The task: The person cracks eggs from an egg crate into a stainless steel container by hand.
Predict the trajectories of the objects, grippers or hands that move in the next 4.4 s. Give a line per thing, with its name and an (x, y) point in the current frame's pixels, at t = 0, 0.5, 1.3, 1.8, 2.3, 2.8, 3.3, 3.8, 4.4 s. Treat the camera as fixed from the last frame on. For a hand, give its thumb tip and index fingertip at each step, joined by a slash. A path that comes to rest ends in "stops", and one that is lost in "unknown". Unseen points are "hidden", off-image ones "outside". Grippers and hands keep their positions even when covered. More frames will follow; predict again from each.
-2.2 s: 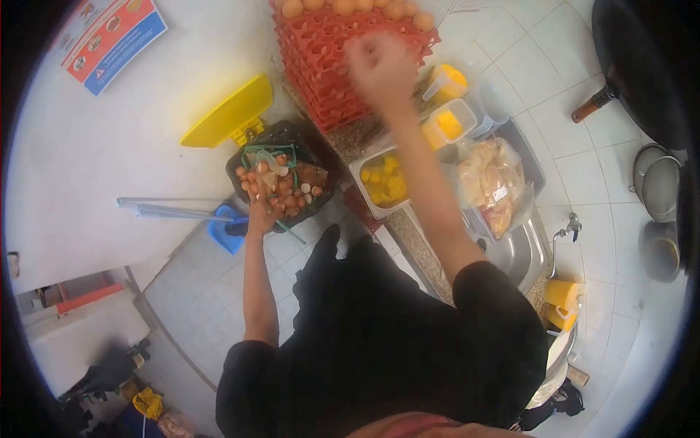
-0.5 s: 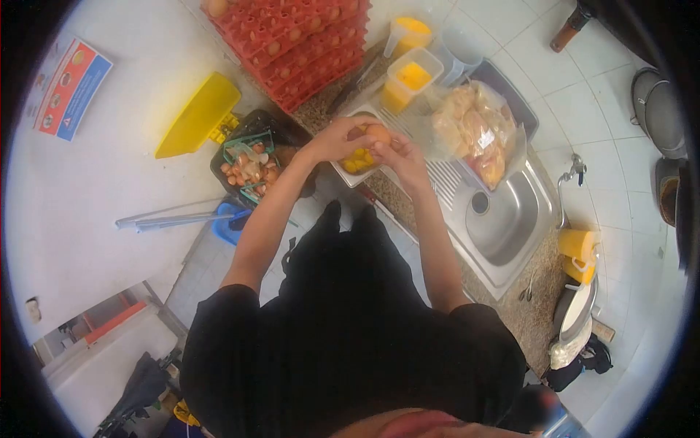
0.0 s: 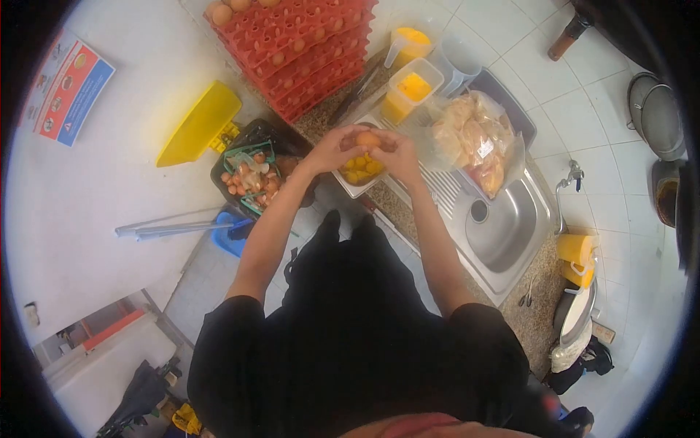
brown egg: (367, 140) (369, 144) (369, 151) (331, 151) hidden hidden hidden hidden hidden
brown egg: hidden hidden hidden hidden hidden hidden (409, 44) (420, 213) (411, 201)
left hand: (366, 150)/(371, 131) (364, 151)/(370, 134) (360, 158)/(367, 135) (337, 161)/(349, 136) (257, 192)/(234, 172) (273, 228)/(254, 211) (284, 185)/(274, 164) (377, 150)/(382, 126) (378, 173)/(379, 155)
right hand: (370, 148)/(371, 131) (369, 154)/(371, 136) (369, 159)/(368, 141) (361, 161)/(352, 142) (253, 187)/(247, 166) outside (393, 46)/(395, 41) (414, 212)/(428, 212) (403, 203)/(410, 205)

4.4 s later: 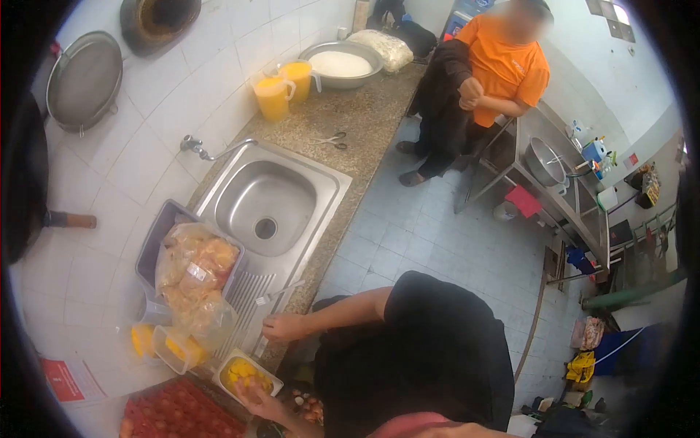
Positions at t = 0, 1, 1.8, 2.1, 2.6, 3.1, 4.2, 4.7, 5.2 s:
brown egg: (268, 331) (264, 349) (239, 389) (235, 389) (230, 386) (231, 387) (239, 403) hidden hidden
left hand: (251, 383)/(237, 380) (262, 405)/(250, 407) (241, 394)/(233, 389) (241, 391)/(229, 386) (235, 388)/(224, 381) (237, 388)/(226, 382) (250, 402)/(231, 404) outside (380, 394)/(384, 402)
right hand: (272, 337)/(271, 331) (270, 355)/(258, 347) (240, 389)/(231, 385) (240, 389)/(230, 386) (234, 386)/(225, 382) (236, 387)/(227, 385) (245, 398)/(233, 406) outside outside

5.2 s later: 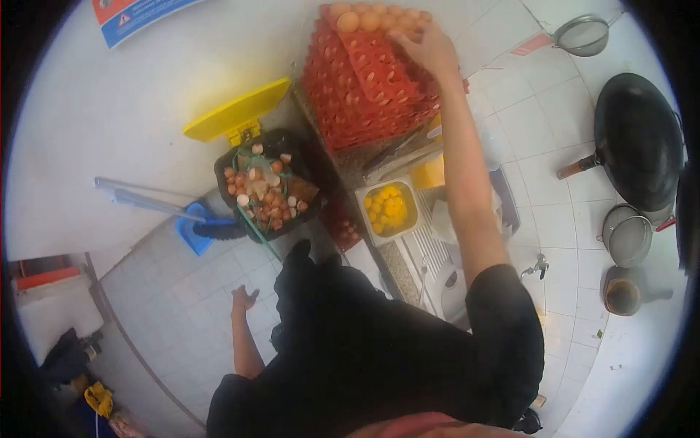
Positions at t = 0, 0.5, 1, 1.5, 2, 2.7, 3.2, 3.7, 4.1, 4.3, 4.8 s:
brown egg: (423, 24) (418, 161) (404, 255) (419, 243) (412, 207) (410, 204) (376, 207) hidden hidden hidden hidden
brown egg: hidden hidden hidden hidden hidden hidden hidden hidden hidden (421, 27) (439, 265)

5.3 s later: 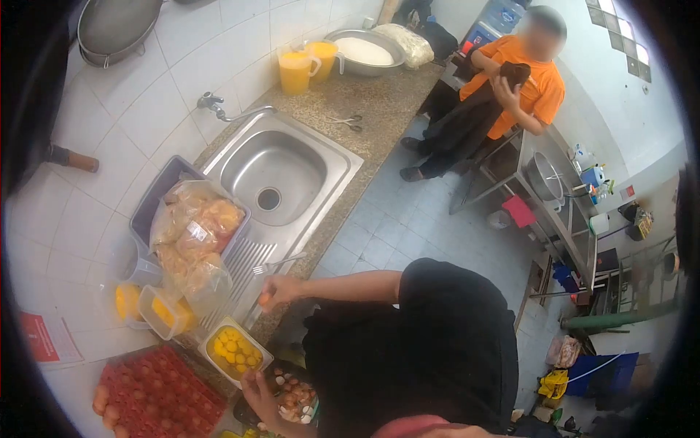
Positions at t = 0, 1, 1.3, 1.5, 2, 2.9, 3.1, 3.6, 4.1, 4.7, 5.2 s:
brown egg: (265, 298) (256, 322) (262, 321) (263, 321) (237, 336) (216, 354) (217, 350) (225, 348) (246, 404) hidden hidden
brown egg: hidden hidden hidden hidden hidden hidden hidden hidden hidden (103, 402) (146, 382)
left hand: (257, 375)/(252, 371) (261, 374)/(253, 371) (261, 377)/(253, 374) (260, 375)/(252, 372) (240, 360)/(223, 356) (222, 357)/(210, 351) (225, 353)/(211, 349) (238, 355)/(218, 352) (260, 405)/(245, 411) (334, 409)/(332, 428) (307, 418)/(300, 427)
right hand: (266, 312)/(268, 293) (263, 326)/(246, 318) (268, 325)/(253, 318) (268, 324)/(253, 318) (231, 333)/(233, 334) (221, 355)/(212, 352) (225, 351)/(214, 348) (234, 346)/(220, 346) (251, 398)/(239, 404) (109, 416)/(98, 400) (138, 388)/(138, 377)

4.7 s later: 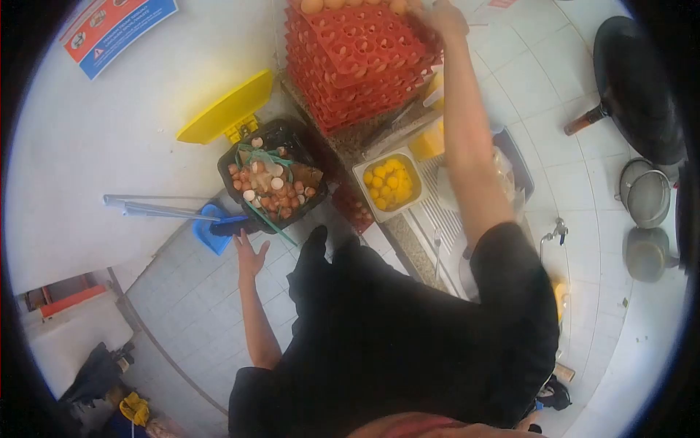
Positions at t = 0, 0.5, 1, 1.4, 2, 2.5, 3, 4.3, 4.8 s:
brown egg: (431, 15) (472, 113) (416, 228) (422, 219) (412, 186) (407, 181) (408, 183) hidden hidden
left hand: (269, 242)/(240, 227) (285, 218)/(270, 200) (363, 198)/(358, 176) (412, 211)/(415, 191) (411, 188)/(411, 178) (403, 188)/(408, 171) (404, 190)/(409, 175) (280, 193)/(256, 171) (276, 253)/(257, 244)
right hand: (416, 8)/(431, 10) (479, 105)/(472, 105) (408, 228)/(419, 225) (431, 215)/(422, 214) (414, 191)/(412, 178) (408, 188)/(410, 176) (406, 191)/(409, 179) (296, 167)/(301, 152) outside

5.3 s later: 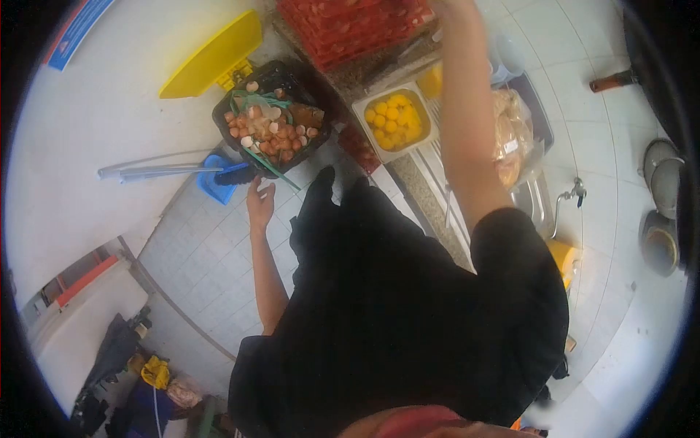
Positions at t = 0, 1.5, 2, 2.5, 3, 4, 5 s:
brown egg: hidden (419, 116) (417, 112) (414, 112) (413, 115) (413, 116) (343, 109)
left hand: (272, 185)/(257, 176) (419, 123)/(422, 108) (413, 119)/(418, 105) (411, 117)/(412, 105) (407, 123)/(411, 110) (415, 122)/(415, 112) (344, 118)/(341, 98)
right hand: outside (422, 122)/(421, 108) (419, 122)/(419, 106) (419, 121)/(420, 105) (413, 124)/(416, 110) (416, 119)/(416, 111) (370, 110)/(365, 92)

